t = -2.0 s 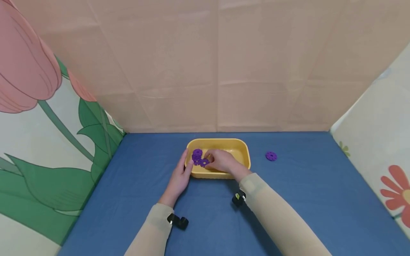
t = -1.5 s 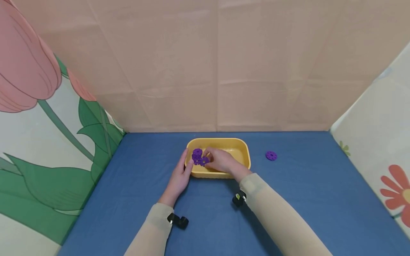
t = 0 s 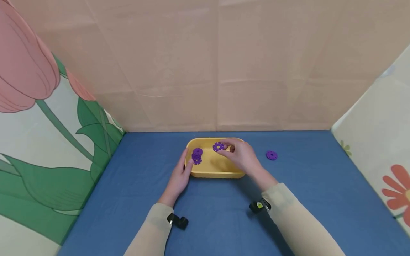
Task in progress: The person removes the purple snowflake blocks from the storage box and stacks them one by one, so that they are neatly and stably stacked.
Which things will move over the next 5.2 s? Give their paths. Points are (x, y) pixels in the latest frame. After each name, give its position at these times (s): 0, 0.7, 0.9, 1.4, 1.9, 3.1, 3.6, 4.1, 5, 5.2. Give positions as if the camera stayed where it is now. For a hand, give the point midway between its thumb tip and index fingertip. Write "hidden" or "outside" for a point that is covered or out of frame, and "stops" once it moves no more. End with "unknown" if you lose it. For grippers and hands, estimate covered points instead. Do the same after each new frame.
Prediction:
purple snowflake block: (218, 147) (251, 144) (259, 144) (272, 147) (273, 152) (272, 154) stops
right hand: (226, 148) (260, 144) (268, 145) (281, 147) (282, 152) (281, 156) (280, 156) (280, 155) (276, 148) (268, 146)

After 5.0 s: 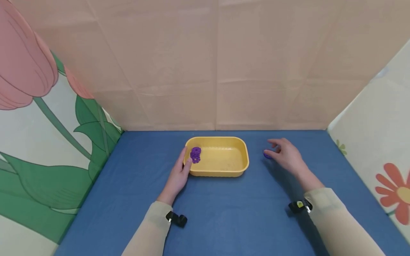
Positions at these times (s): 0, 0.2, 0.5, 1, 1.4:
right hand: (274, 147) (266, 145) (246, 145) (224, 146) (216, 147)

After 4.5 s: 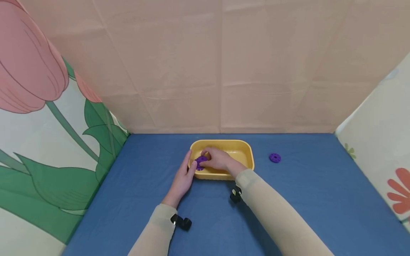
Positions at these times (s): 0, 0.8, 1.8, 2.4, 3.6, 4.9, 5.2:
purple snowflake block: (202, 159) (203, 159) (208, 155) (226, 151) (257, 148) (276, 153) (276, 155)
right hand: (208, 161) (208, 162) (213, 157) (231, 153) (263, 149) (283, 155) (283, 157)

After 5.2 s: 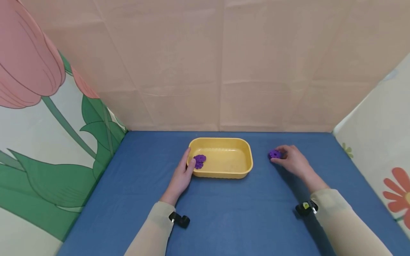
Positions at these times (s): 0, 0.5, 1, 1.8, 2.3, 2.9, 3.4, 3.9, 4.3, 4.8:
right hand: (282, 155) (281, 156) (280, 156) (280, 156) (281, 155) (278, 139) (249, 144) (224, 150) (215, 152) (210, 154)

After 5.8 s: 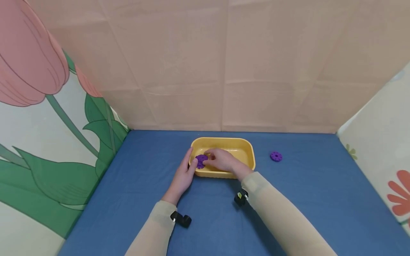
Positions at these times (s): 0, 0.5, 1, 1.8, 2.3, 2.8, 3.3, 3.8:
purple snowflake block: (202, 158) (202, 159) (202, 159) (204, 161) (205, 161) (210, 154) (216, 153) (229, 153)
right hand: (211, 159) (211, 160) (210, 159) (211, 163) (212, 162) (216, 156) (223, 155) (236, 154)

